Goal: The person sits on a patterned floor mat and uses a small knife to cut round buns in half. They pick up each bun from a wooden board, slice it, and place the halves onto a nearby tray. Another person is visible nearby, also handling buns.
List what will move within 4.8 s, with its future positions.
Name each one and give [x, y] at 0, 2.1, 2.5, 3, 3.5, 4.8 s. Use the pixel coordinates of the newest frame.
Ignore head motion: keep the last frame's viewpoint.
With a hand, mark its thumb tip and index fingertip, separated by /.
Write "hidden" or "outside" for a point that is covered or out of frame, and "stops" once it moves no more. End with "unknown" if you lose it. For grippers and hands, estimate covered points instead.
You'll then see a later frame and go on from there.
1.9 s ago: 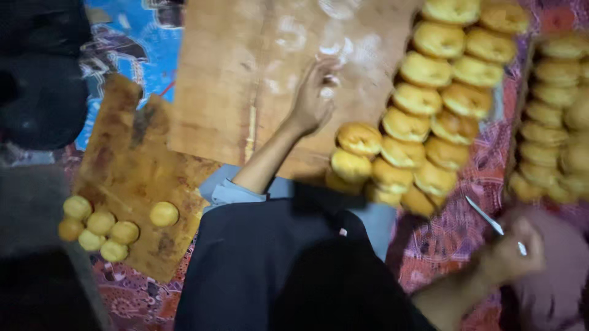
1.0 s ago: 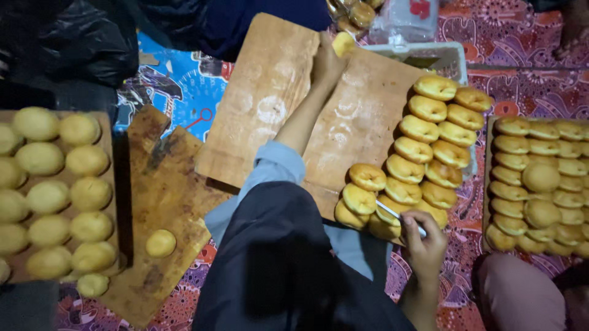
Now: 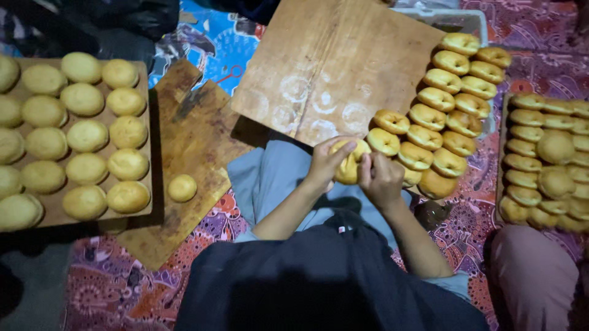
small metal knife: hidden hidden [387, 127] [380, 132] [400, 129] [391, 136]
round golden bun: [348, 161] [424, 83] stops
pale yellow bun: [124, 220] [124, 220] [124, 220] [124, 220] [124, 220] [201, 176]
round yellow bun: hidden hidden hidden hidden [176, 109] [248, 90]
left hand: [350, 145]/[355, 139] [129, 217]/[114, 228] [84, 196]/[64, 205] [130, 184]/[106, 184] [178, 99]/[150, 100] [197, 173]/[179, 182]

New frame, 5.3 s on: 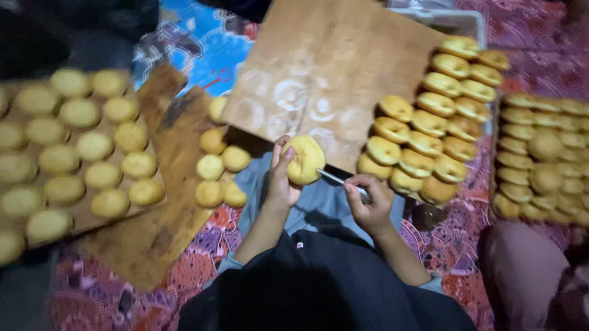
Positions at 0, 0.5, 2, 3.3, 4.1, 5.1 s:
small metal knife: [339, 181] [414, 161] [499, 168] [435, 167] hidden [521, 157]
pale yellow bun: [305, 159] [387, 157] [439, 90] stops
round golden bun: [234, 193] [234, 193] [235, 188] [387, 170] [431, 122] [456, 67]
round golden bun: [209, 193] [209, 193] [209, 193] [209, 193] [209, 193] [226, 180]
left hand: [291, 152]/[290, 140] [392, 145]/[393, 135] [247, 172]/[222, 180] [408, 143]/[409, 134] [453, 107]/[446, 96] [260, 139]/[247, 141]
right hand: [348, 184]/[352, 184] [406, 149]/[405, 156] [518, 158]/[515, 167] [429, 150]/[428, 161] [464, 103]/[463, 111] [542, 162]/[531, 166]

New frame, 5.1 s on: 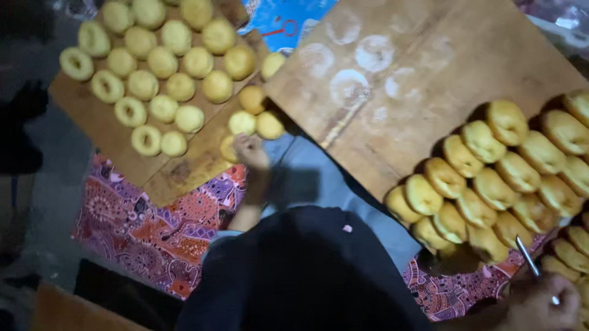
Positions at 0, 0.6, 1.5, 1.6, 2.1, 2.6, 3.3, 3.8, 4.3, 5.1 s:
small metal knife: [532, 263] [313, 227] [497, 247] [519, 249] outside [551, 269] [339, 236] [451, 252] [542, 265] outside
round golden bun: [233, 149] [295, 178] [439, 181] [464, 168] [527, 104] [543, 111] stops
round golden bun: [270, 125] [270, 125] [270, 125] [270, 125] [270, 125] [270, 125] [302, 190] [415, 219] [496, 166] [576, 75]
left hand: [263, 129]/[249, 128] [264, 177]/[275, 161] [471, 171]/[470, 160] [501, 166]/[498, 146] [538, 108]/[576, 90] [267, 128]/[260, 132] [293, 189]/[293, 161] [432, 212]/[435, 193] [512, 148]/[513, 136] [581, 78]/outside
right hand: [551, 282]/[536, 278] [325, 238]/[328, 236] [485, 187]/[482, 195] [518, 172]/[515, 176] outside [577, 287]/[561, 283] [347, 246]/[350, 246] [461, 230]/[457, 237] [551, 167]/[544, 176] outside

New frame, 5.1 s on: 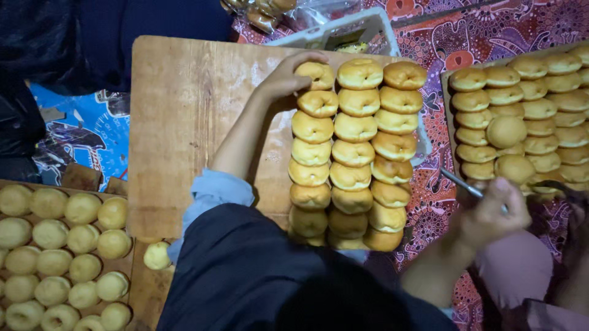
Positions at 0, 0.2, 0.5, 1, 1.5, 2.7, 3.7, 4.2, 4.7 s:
small metal knife: [469, 188] [466, 201] [399, 218] [211, 309] hidden [295, 288] [247, 284] outside outside
round golden bun: [315, 75] [327, 95] stops
pale yellow bun: [157, 256] [157, 256] [157, 256] [149, 259] [248, 302] [277, 243] [273, 231] stops
orange-brown bun: [140, 232] [140, 232] [140, 232] [140, 232] [140, 232] [140, 232] [130, 238] outside [273, 315]
left hand: [308, 83]/[325, 59] [296, 73]/[300, 40] [167, 216]/[156, 213] [129, 273]/[123, 266] [236, 317]/[239, 291] [275, 277]/[273, 246] [130, 241]/[118, 236] outside/[199, 304] [267, 305]/[273, 287]
right hand: [503, 178]/[482, 190] [495, 198]/[476, 214] [415, 224]/[413, 226] [218, 310]/[216, 304] [259, 326]/[263, 329] [306, 279]/[311, 282] [256, 273]/[260, 275] outside [279, 321]/[285, 321]

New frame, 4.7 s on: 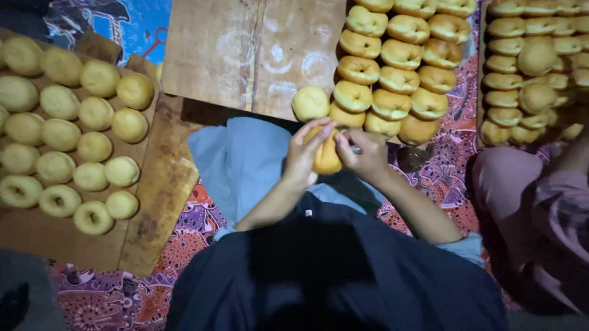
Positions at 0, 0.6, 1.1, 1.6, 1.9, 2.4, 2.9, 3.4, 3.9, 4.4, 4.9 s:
small metal knife: [352, 148] [369, 120] [382, 97] [443, 111] [396, 96] [247, 134] [350, 135] [384, 110] [415, 85] [412, 96] [286, 134]
orange-brown bun: [325, 151] [315, 135] [324, 89] [328, 74] stops
round yellow bun: [161, 73] [161, 73] [161, 73] [161, 73] [166, 63] [204, 137] [323, 131] [336, 122] [332, 58] [340, 45] [340, 45]
small pale yellow bun: [121, 204] [121, 204] [121, 204] [121, 204] [121, 204] [121, 204] [121, 204] [121, 204] [121, 204] [121, 204] [148, 176]
left hand: [325, 132]/[328, 124] [309, 112]/[314, 109] [327, 111]/[332, 76] [229, 87]/[227, 81] [171, 64]/[152, 73] [181, 137]/[187, 122] [326, 122]/[329, 109] [328, 100]/[332, 94] [334, 75]/[349, 32] [164, 139]/[159, 137] [129, 182]/[116, 190]
right hand: [342, 135]/[345, 139] [324, 112]/[331, 121] [395, 85]/[392, 89] [469, 100]/[458, 111] [414, 83]/[408, 97] [255, 135]/[258, 131] [344, 126]/[349, 133] [347, 102]/[352, 112] [438, 69]/[430, 76] [432, 77]/[426, 88] [297, 113]/[301, 121]

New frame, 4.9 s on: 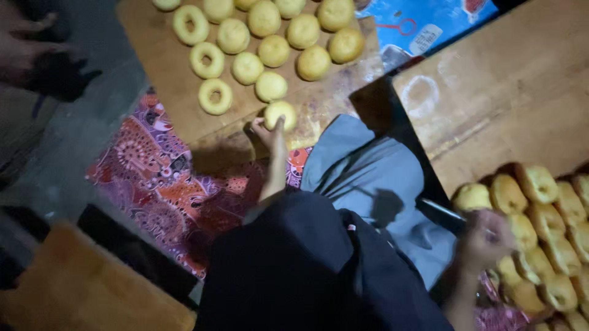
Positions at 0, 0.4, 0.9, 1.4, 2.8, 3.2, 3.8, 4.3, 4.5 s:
small metal knife: [449, 212] [457, 217] [559, 268] hidden [555, 233] [486, 209] [568, 227] outside outside
small pale yellow bun: [280, 116] [414, 181] [497, 230] [506, 218] [584, 174] stops
small pale yellow bun: [271, 86] [271, 86] [271, 86] [271, 86] [294, 99] [425, 167] [530, 259] [570, 233] outside
left hand: [280, 117]/[264, 111] [427, 178]/[432, 164] [535, 226]/[538, 223] [547, 209]/[545, 203] [308, 105]/[295, 104] [423, 152]/[429, 141] [569, 255]/[568, 248] outside outside
right hand: [483, 212]/[474, 217] [471, 225]/[472, 229] [574, 260]/[564, 263] [566, 228]/[559, 237] outside/[579, 243] [510, 216]/[509, 221] outside/[585, 285] outside outside

